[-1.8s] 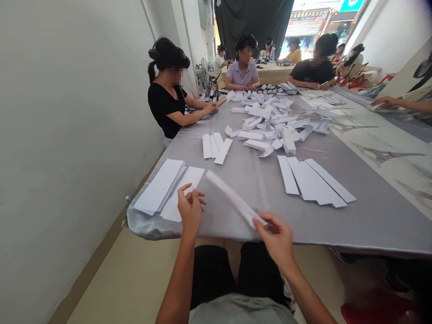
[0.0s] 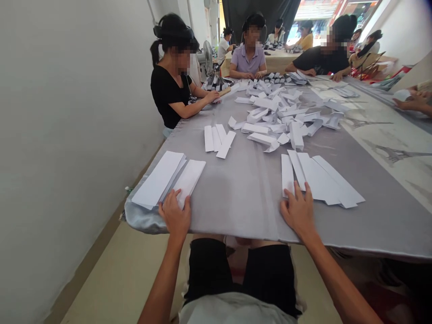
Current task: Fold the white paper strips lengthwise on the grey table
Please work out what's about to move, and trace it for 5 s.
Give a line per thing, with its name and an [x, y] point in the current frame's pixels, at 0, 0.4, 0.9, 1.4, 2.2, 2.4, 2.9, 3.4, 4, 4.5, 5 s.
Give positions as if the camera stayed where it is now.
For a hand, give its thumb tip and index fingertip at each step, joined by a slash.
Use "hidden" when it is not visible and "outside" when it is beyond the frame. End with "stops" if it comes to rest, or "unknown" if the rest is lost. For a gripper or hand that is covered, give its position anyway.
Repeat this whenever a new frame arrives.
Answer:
white paper strip: [188, 183] [190, 184] [197, 177] [239, 178] [242, 185] [242, 186] [240, 191] [241, 193] [244, 200] [246, 203] [247, 203]
left hand: [187, 197]/[181, 191] [184, 197]/[178, 192] [188, 193]/[182, 189] [226, 189]/[224, 190] [235, 201]/[236, 194] [238, 205]/[237, 195] [238, 205]/[231, 186] [238, 210]/[234, 192] [242, 216]/[238, 196] [242, 218]/[240, 199] [241, 218]/[239, 204]
right hand: [284, 201]/[284, 191] [287, 200]/[285, 191] [281, 198]/[282, 184] [241, 190]/[237, 186] [241, 194]/[241, 201] [240, 195]/[242, 203] [238, 198]/[242, 206] [233, 205]/[230, 208] [234, 197]/[235, 200] [246, 177]/[251, 182] [255, 163]/[256, 169]

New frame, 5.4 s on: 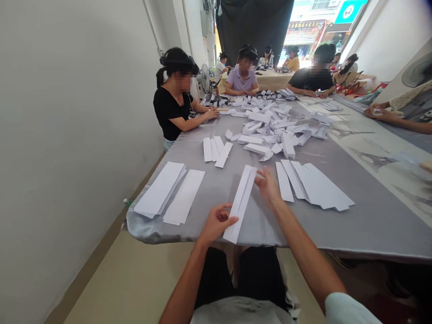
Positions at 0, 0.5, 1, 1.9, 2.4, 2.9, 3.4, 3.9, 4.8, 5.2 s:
white paper strip: [240, 202] [232, 197] [238, 204] [222, 194] [217, 193] [222, 197] [223, 199] [216, 198] [224, 202] [221, 201]
left hand: [238, 219]/[235, 208] [234, 213]/[230, 206] [238, 222]/[234, 219] [231, 208]/[231, 201] [224, 202]/[225, 201] [227, 205]/[228, 208] [227, 204]/[227, 210] [221, 200]/[220, 204] [227, 206]/[228, 206] [227, 204]/[228, 206]
right hand: [263, 167]/[251, 171] [234, 201]/[234, 211] [247, 175]/[246, 183] [232, 187]/[232, 189] unknown

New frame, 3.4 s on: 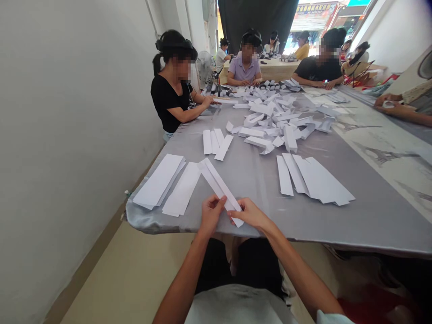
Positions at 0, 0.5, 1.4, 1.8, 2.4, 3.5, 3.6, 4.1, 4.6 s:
white paper strip: [221, 192] [214, 191] [222, 195] [220, 194] [239, 218] [224, 197] stops
left hand: [225, 197]/[225, 203] [219, 193]/[218, 196] [226, 198]/[226, 198] [225, 197]/[226, 199] [242, 222]/[239, 228] [239, 173]/[236, 164] [238, 172]/[235, 166] [236, 171]/[237, 171] [233, 167]/[235, 166]
right hand: [226, 214]/[230, 217] [239, 227]/[237, 213] [231, 205]/[235, 212] [238, 214]/[243, 221] [237, 189]/[238, 194] [239, 169]/[238, 169] [240, 167]/[238, 169] [239, 167]/[238, 171] [238, 169]/[238, 175]

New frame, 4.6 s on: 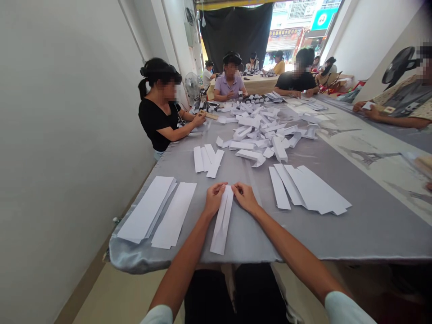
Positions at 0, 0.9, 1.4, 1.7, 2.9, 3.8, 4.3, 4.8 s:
white paper strip: [222, 220] [229, 223] [230, 224] [227, 223] [245, 178] [222, 180] [223, 180] [227, 182]
left hand: [227, 185]/[229, 184] [230, 188]/[229, 187] [230, 189]/[229, 190] [230, 188]/[229, 192] [233, 192]/[232, 186] [230, 191]/[227, 182] [228, 193]/[226, 184] [226, 192]/[227, 186]
right hand: [233, 186]/[233, 192] [231, 187]/[233, 192] [232, 187]/[235, 193] [232, 186]/[234, 192] [269, 166]/[268, 172] [235, 191]/[234, 188] [230, 201]/[231, 197] [228, 202]/[228, 202]

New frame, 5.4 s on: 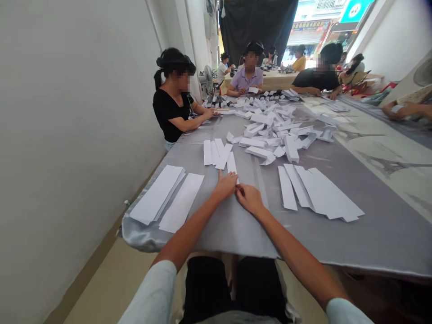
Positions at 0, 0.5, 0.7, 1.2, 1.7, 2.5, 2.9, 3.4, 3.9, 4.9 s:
white paper strip: [232, 167] [227, 161] stops
white paper strip: [182, 202] [182, 202] [182, 202] [183, 199] [195, 201] [232, 209] [233, 202] [238, 201] [233, 207] [232, 187]
left hand: [234, 183]/[238, 179] [225, 175]/[228, 171] [208, 181]/[210, 174] [200, 184]/[201, 177] [209, 186]/[214, 176] [237, 185]/[236, 179] [235, 187]/[231, 175] [235, 182]/[234, 181] [231, 181]/[231, 181] [227, 181]/[220, 177]
right hand: [237, 190]/[235, 188] [237, 188]/[235, 186] [236, 189]/[235, 186] [237, 190]/[235, 188] [237, 190]/[234, 187] [240, 181]/[242, 178] [244, 179]/[243, 178] [237, 184]/[237, 182] [232, 191]/[231, 189] [234, 200]/[230, 195]

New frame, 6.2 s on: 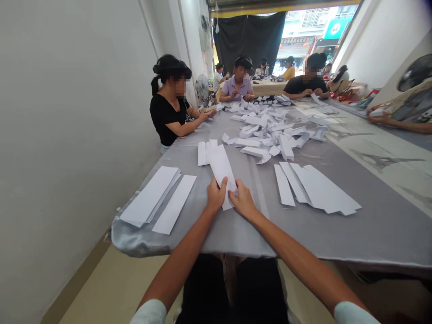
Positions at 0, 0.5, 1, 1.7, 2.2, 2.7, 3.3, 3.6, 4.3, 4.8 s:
white paper strip: [223, 176] [219, 179] [223, 180] [216, 175] [219, 176] [210, 173] [207, 171] [209, 170] [226, 172] [237, 181]
left hand: [227, 178]/[225, 180] [224, 180]/[224, 182] [227, 182]/[225, 179] [227, 178]/[219, 175] [233, 182]/[225, 178] [228, 179]/[221, 177] [228, 179]/[218, 175] [228, 180]/[220, 177] [237, 188]/[235, 181] [243, 196]/[241, 182]
right hand: [230, 191]/[230, 185] [227, 190]/[226, 183] [227, 188]/[231, 184] [225, 190]/[230, 191] [228, 186]/[231, 190] [228, 186]/[230, 191] [229, 187]/[230, 191] [229, 186]/[231, 194] [236, 182]/[235, 185] [239, 178]/[239, 182]

